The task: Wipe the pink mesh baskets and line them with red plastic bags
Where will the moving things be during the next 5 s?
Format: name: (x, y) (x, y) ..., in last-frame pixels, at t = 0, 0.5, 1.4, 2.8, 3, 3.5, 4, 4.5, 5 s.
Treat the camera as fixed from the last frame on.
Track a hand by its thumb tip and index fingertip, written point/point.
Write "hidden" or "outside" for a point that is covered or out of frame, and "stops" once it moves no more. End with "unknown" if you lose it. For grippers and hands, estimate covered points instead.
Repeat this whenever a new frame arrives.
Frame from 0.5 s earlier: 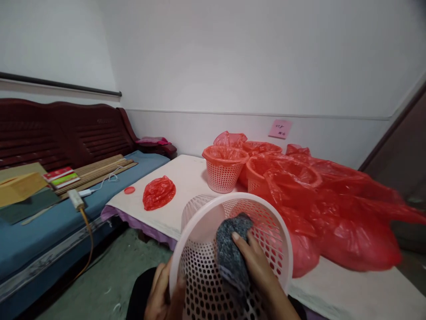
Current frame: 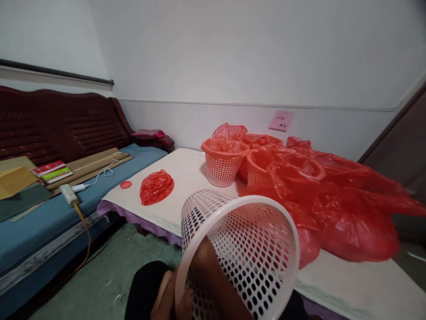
pale pink mesh basket: (229, 252) (230, 253) (235, 256) (227, 251) (230, 253) (232, 257) (230, 259) (227, 259) (231, 234)
dark gray cleaning cloth: (212, 256) (193, 264) (198, 262) (204, 250) (204, 243) (209, 254) (214, 265) (208, 285) (202, 256)

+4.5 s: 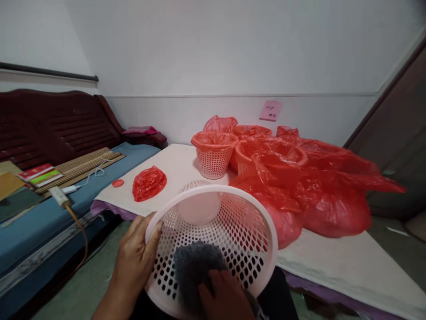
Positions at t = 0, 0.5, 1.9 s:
pale pink mesh basket: (210, 242) (215, 220) (217, 238)
dark gray cleaning cloth: (198, 268) (192, 243) hidden
left hand: (161, 227)/(164, 214) (177, 233)/(176, 221) (166, 257)/(168, 237)
right hand: (207, 289)/(203, 284) (189, 279)/(186, 252) (193, 234)/(187, 224)

